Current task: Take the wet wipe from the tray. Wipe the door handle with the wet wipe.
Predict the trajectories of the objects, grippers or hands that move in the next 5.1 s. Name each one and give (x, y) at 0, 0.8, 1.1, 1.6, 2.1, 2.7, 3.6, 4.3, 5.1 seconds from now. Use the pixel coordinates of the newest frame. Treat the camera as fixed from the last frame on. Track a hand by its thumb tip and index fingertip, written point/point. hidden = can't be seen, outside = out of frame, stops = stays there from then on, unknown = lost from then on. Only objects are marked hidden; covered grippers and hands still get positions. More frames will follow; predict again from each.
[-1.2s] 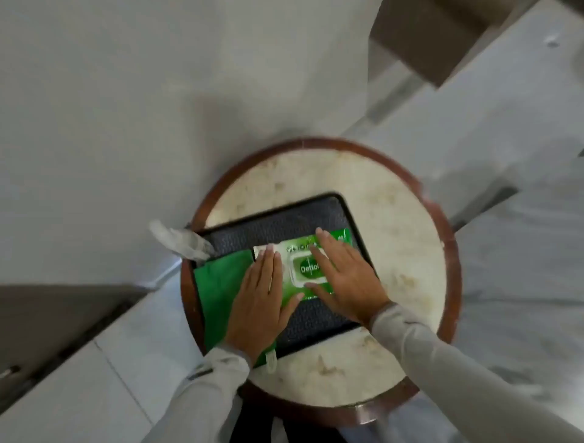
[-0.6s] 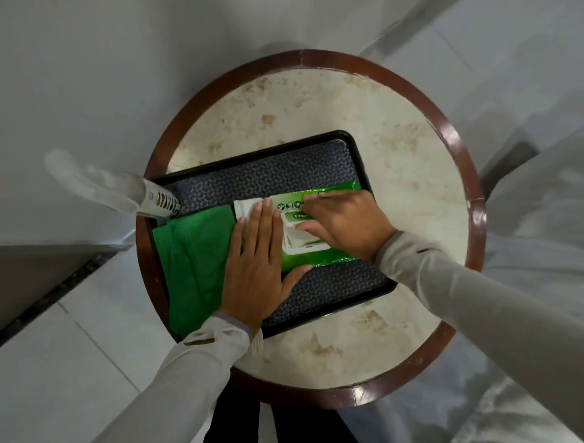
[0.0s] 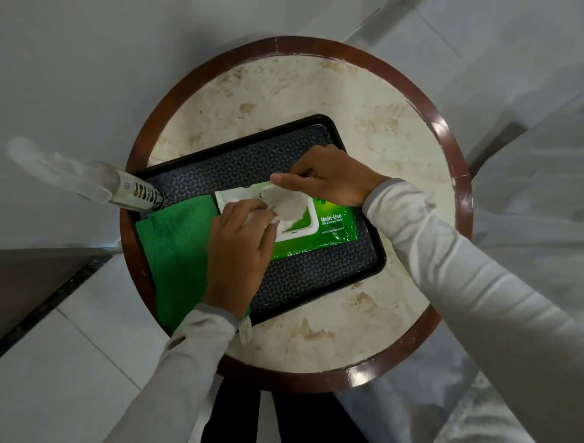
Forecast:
white wet wipe: (285, 204) outside hidden hidden hidden hidden hidden hidden hidden
green wet wipe pack with flip lid: (292, 222) (239, 222) stops

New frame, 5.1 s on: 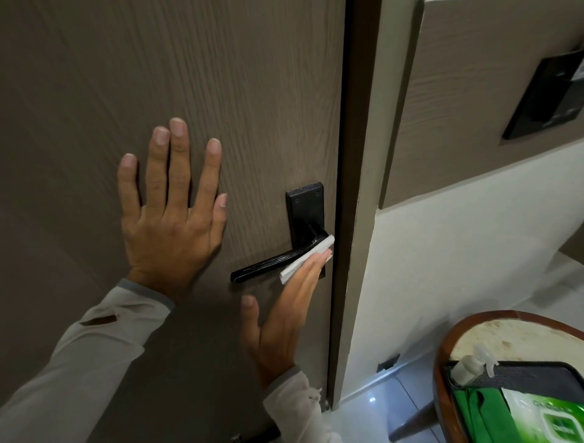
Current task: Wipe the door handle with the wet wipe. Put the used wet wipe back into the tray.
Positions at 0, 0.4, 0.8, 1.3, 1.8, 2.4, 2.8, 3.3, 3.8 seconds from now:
white wet wipe: (308, 258) (309, 261) (301, 259) (303, 231) (228, 289) (306, 235) (266, 263) (301, 317) (578, 329)
left hand: (210, 186)/(195, 136) (212, 187)/(197, 139) (211, 188)/(196, 139) (211, 188)/(197, 140) (212, 188)/(196, 140) (212, 187)/(199, 141) (210, 185)/(196, 137) (240, 222)/(245, 207) (566, 339)/(566, 331)
right hand: (243, 286)/(301, 259) (271, 263)/(305, 253) (279, 254)/(325, 243) (259, 246)/(298, 219) (224, 292)/(240, 270) (301, 257)/(297, 239) (270, 286)/(272, 264) (327, 304)/(304, 302) outside

